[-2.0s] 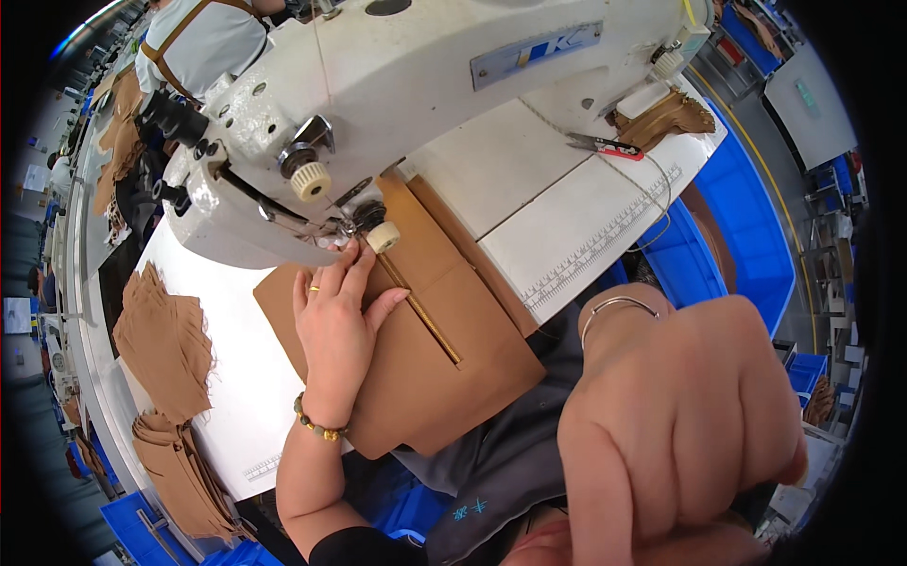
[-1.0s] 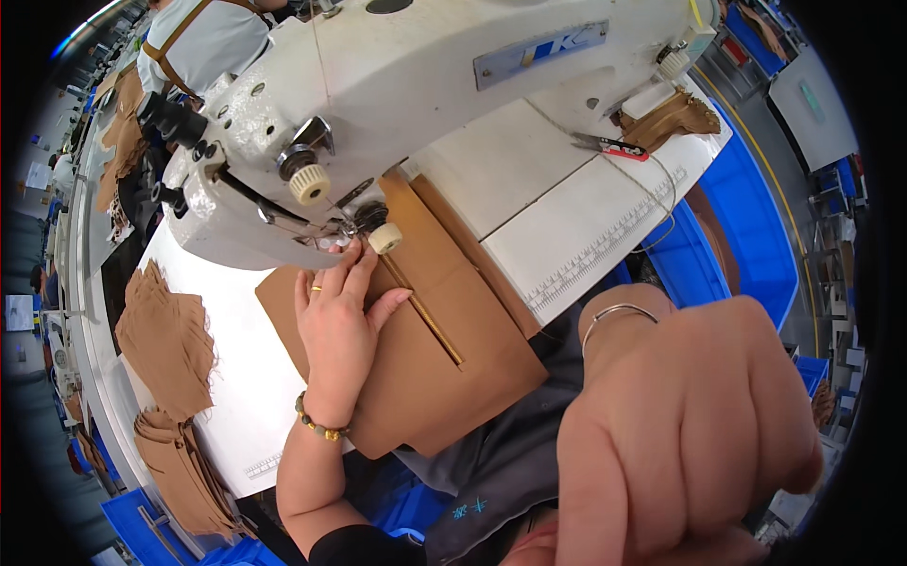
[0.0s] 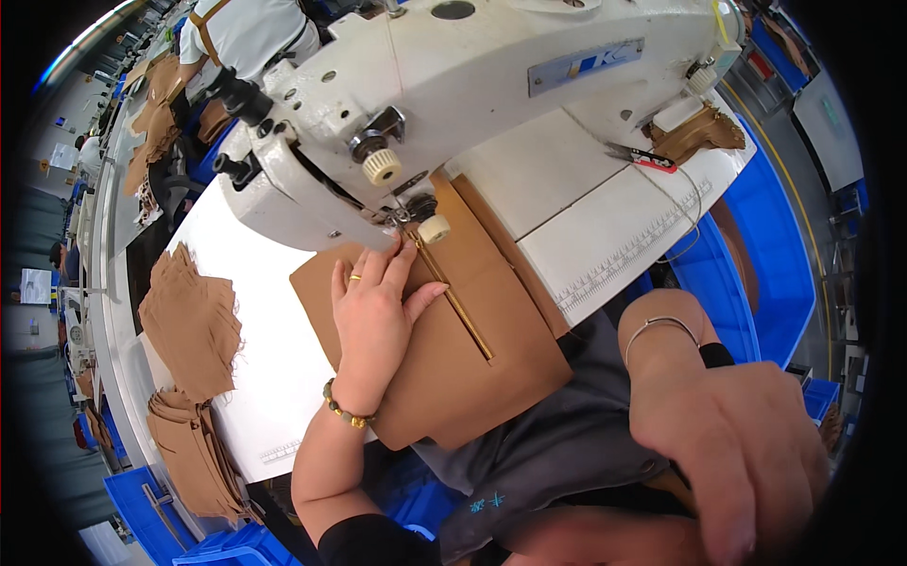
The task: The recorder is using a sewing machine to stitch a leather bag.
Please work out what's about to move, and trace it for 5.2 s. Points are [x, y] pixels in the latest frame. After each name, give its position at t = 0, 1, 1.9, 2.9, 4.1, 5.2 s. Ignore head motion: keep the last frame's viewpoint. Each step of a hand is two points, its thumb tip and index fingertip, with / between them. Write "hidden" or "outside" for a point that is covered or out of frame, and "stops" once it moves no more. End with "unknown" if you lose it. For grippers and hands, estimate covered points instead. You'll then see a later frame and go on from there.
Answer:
left hand: [441, 287]/[408, 245] [435, 295]/[429, 262] [448, 311]/[410, 251] [448, 306]/[412, 250] [443, 293]/[403, 241] [492, 386]/[444, 306]
right hand: [805, 456]/[762, 517] [454, 228]/[427, 242] [452, 269]/[431, 242] [452, 268]/[436, 244] [445, 254]/[427, 232] [485, 280]/[472, 259]

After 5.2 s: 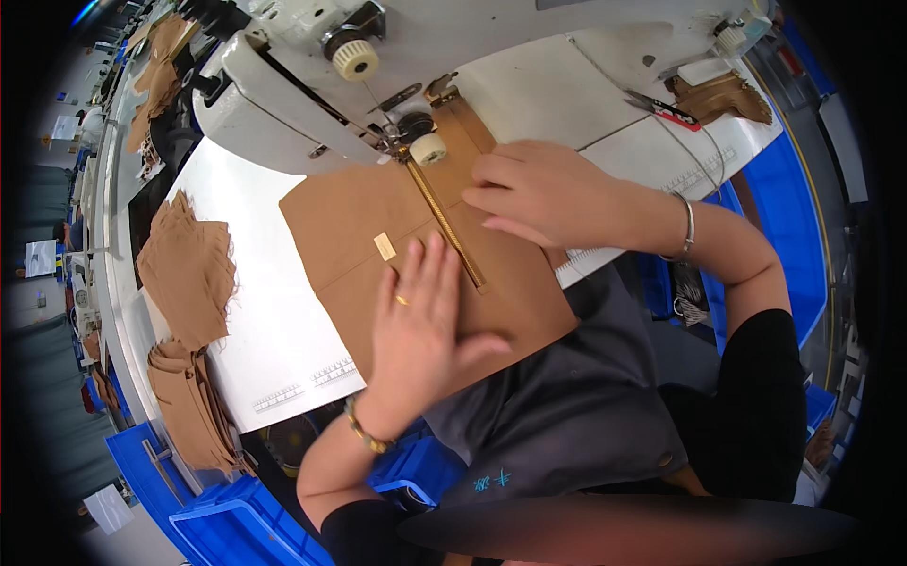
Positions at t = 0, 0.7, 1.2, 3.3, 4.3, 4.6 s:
brown bag panel with gold zipper: [429, 252] [411, 229] [403, 229] [426, 246] stops
left hand: [491, 338]/[444, 247] [404, 268]/[415, 304] [402, 279]/[412, 305] [508, 359]/[483, 304] [476, 314]/[460, 269] [484, 317]/[439, 231]
right hand: [489, 221]/[476, 198] [501, 309]/[493, 294] [504, 302]/[495, 291] [525, 342]/[509, 320] [519, 322]/[502, 299] [521, 321]/[510, 300]

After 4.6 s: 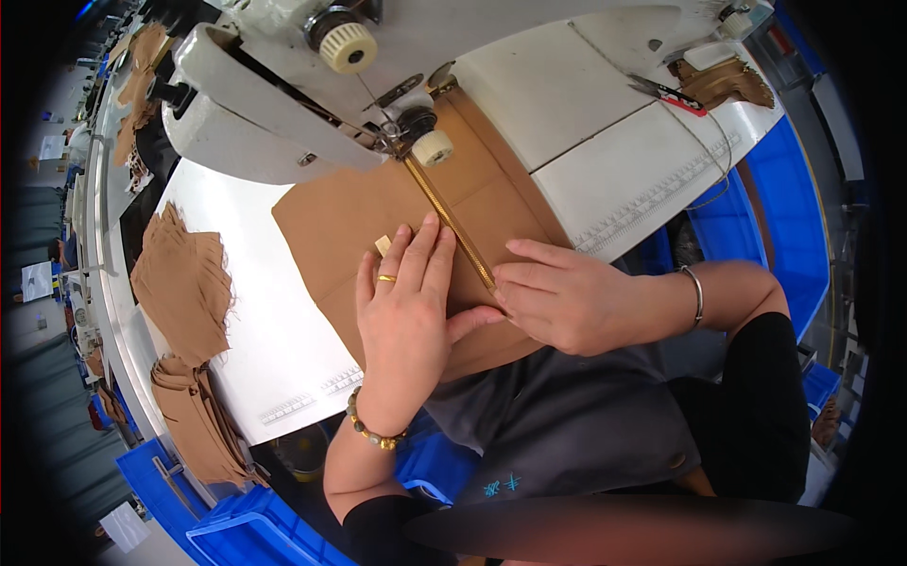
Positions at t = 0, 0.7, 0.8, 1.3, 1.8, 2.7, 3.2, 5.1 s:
brown bag panel with gold zipper: [425, 241] [430, 234] [430, 224] [430, 216] [427, 209] [420, 193] [417, 182] [416, 180]
left hand: [493, 317]/[442, 230] [479, 285]/[423, 199] [472, 275]/[414, 189] [456, 257]/[402, 179] [458, 258]/[416, 199] [439, 232]/[408, 185] [436, 225]/[408, 188] [446, 217]/[406, 183]
right hand: [532, 320]/[519, 299] [502, 272]/[458, 206] [493, 264]/[451, 199] [470, 240]/[438, 182] [473, 238]/[446, 195] [458, 216]/[454, 184] [456, 210]/[432, 170] [455, 207]/[449, 172]

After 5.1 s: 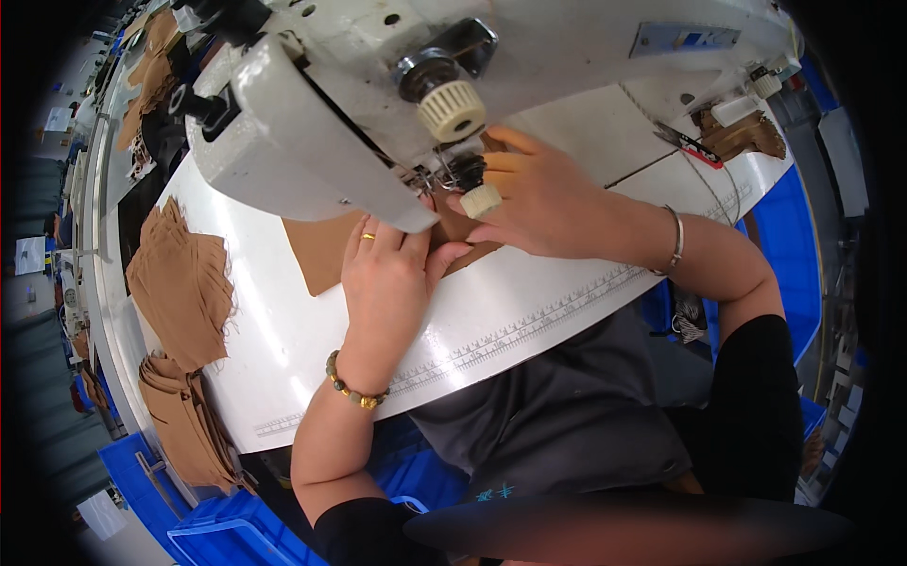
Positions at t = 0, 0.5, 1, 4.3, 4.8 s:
brown bag panel with gold zipper: [437, 209] [416, 195] [409, 192] [530, 150] [559, 152]
left hand: [462, 249]/[426, 210] [464, 243]/[426, 197] [465, 241]/[428, 191] [469, 196]/[488, 155] [476, 212]/[515, 157]

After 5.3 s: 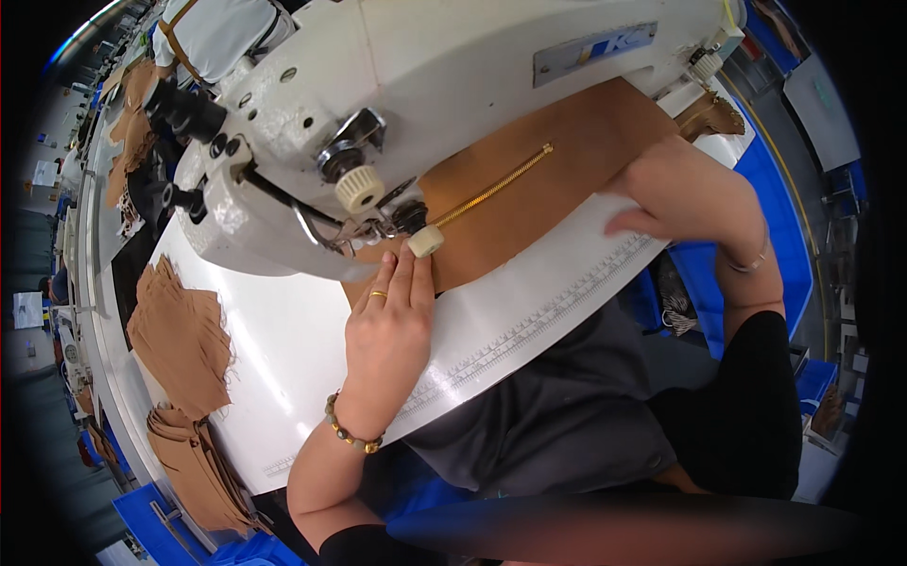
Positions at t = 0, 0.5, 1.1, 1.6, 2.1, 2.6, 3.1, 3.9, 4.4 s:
brown bag panel with gold zipper: [489, 191] [498, 169] [480, 191] [459, 212] [446, 220] [440, 220] [440, 222] [469, 188] [467, 179]
left hand: [406, 290]/[418, 250] [374, 273]/[381, 254] [413, 289]/[404, 257] [423, 284]/[403, 242] [425, 277]/[403, 239] [427, 273]/[405, 237] [429, 269]/[406, 238] [422, 283]/[401, 249] [408, 283]/[397, 245]
right hand: [617, 249]/[609, 214] [461, 231]/[441, 219] [471, 284]/[439, 234] [481, 283]/[452, 222] unknown

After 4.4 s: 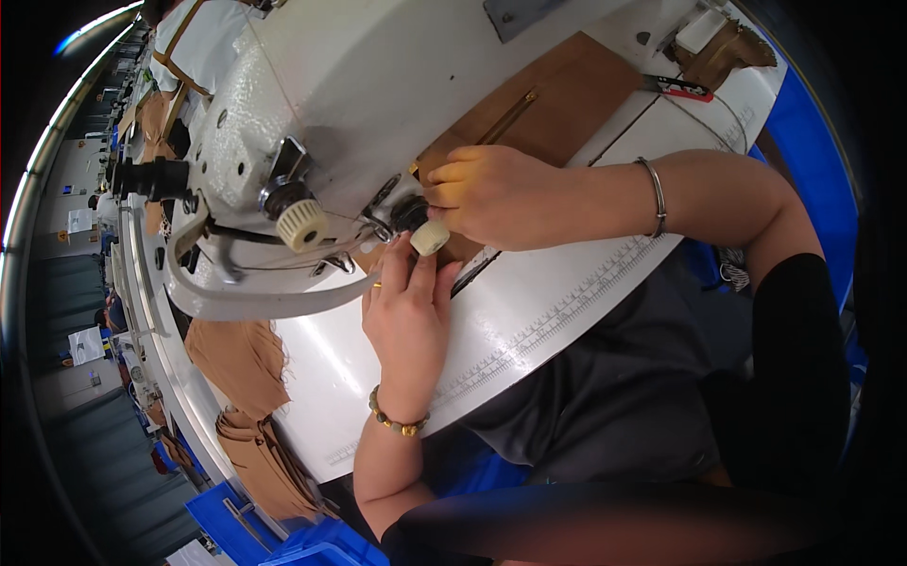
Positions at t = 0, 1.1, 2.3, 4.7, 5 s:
brown bag panel with gold zipper: [489, 149] [489, 140] [539, 271] stops
left hand: [445, 266]/[426, 229] [440, 255]/[422, 222] [454, 280]/[411, 237] [475, 294]/[414, 236] [477, 294]/[427, 236]
right hand: [464, 225]/[441, 212] [450, 218]/[438, 207] [476, 272]/[442, 229] [509, 290]/[465, 231] [513, 297]/[461, 233]

